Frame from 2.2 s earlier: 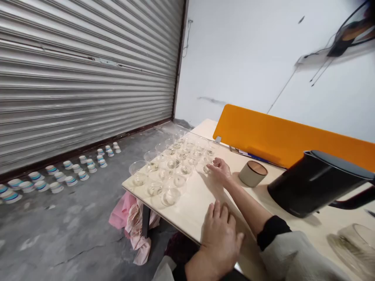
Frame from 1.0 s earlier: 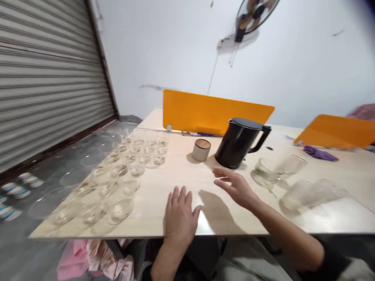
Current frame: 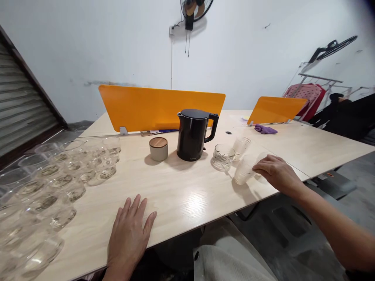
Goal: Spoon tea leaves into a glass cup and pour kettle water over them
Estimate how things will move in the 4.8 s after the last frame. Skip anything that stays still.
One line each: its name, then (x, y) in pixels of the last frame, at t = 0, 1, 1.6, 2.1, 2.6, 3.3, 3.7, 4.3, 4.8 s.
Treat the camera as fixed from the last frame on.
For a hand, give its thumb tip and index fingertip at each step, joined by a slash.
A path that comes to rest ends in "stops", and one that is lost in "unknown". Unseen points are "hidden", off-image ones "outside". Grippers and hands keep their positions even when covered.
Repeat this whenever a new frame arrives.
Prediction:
beige ceramic tea canister: (159, 151) (159, 151) (159, 151) (159, 151) (163, 163) (173, 192) (169, 195) (165, 198) (170, 197)
round wooden lid: (158, 142) (158, 142) (158, 142) (158, 142) (163, 154) (175, 183) (168, 190) (162, 193) (197, 180)
clear plastic cup: (253, 165) (164, 172) (156, 172) stops
left hand: (151, 213)/(146, 201) (152, 208)/(146, 197) (152, 208)/(147, 196) (153, 207)/(148, 195) (154, 206)/(147, 194) (167, 214)/(145, 185) (180, 210)/(155, 179) (179, 205)/(161, 181) (178, 208)/(160, 184)
right hand: (255, 168)/(252, 171) (171, 167)/(172, 174) (165, 170)/(160, 171) (156, 145)/(161, 133) unknown

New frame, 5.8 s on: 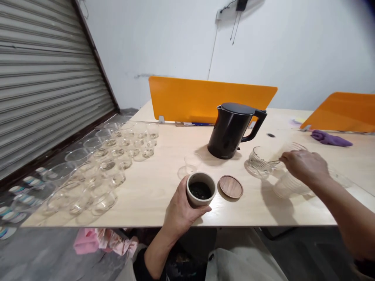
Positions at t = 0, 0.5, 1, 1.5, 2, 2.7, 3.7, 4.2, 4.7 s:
long gold spoon: (271, 162) (254, 158) (209, 186) (210, 183) (209, 190) (214, 177) (216, 159) (209, 157) (280, 150)
right hand: (276, 156)/(287, 165) (282, 157)/(280, 157) (223, 187)/(214, 188) (230, 180)/(226, 180) (222, 188)/(216, 190) (231, 174)/(230, 173) (235, 157)/(234, 155) (224, 157)/(221, 156) (298, 148)/(288, 146)

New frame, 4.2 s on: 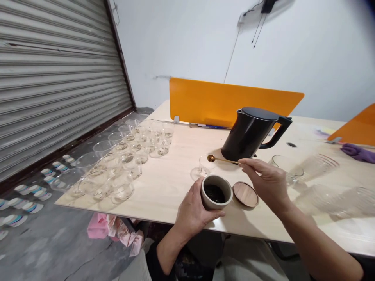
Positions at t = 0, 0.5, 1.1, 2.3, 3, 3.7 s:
beige ceramic tea canister: (216, 194) (215, 194) (215, 194) (211, 201) (215, 202) (209, 140)
round wooden lid: (246, 194) (246, 194) (246, 194) (217, 195) (221, 195) (212, 132)
long gold spoon: (227, 161) (307, 161) (290, 174) stops
left hand: (223, 212)/(205, 177) (220, 211)/(205, 178) (221, 210)/(205, 178) (230, 218)/(211, 181) (229, 222)/(210, 178) (225, 212)/(213, 183)
right hand: (244, 163)/(239, 162) (331, 162)/(317, 159) (299, 167)/(299, 166) (218, 205)/(210, 178) (216, 209)/(214, 177) (207, 139)/(207, 125)

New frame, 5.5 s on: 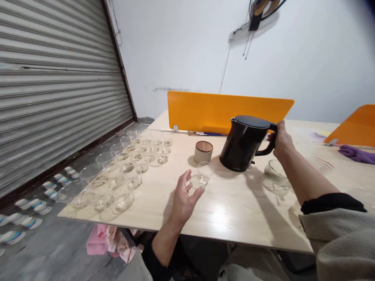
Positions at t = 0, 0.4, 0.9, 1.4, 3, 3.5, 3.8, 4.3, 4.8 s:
black electric kettle: (244, 144) (244, 145) (245, 145) (247, 149) (262, 206) (260, 205) (259, 205) stops
left hand: (202, 186)/(192, 171) (213, 181)/(198, 157) (215, 182)/(206, 166) (212, 184)/(195, 161) unknown
right hand: (281, 122)/(272, 130) (281, 124)/(275, 133) (279, 125)/(274, 136) (272, 134)/(276, 142) (266, 146)/(283, 158) unknown

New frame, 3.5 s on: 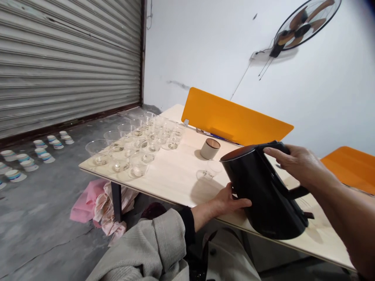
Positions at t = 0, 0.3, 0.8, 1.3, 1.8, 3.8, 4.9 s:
black electric kettle: (262, 189) (261, 189) (259, 188) (259, 188) (259, 187) (252, 153) (253, 148)
left hand: (255, 205)/(244, 184) (255, 205)/(244, 185) (254, 203)/(243, 184) (253, 202)/(243, 185) (253, 201)/(242, 184) (249, 206)/(237, 182) (241, 205)/(240, 192)

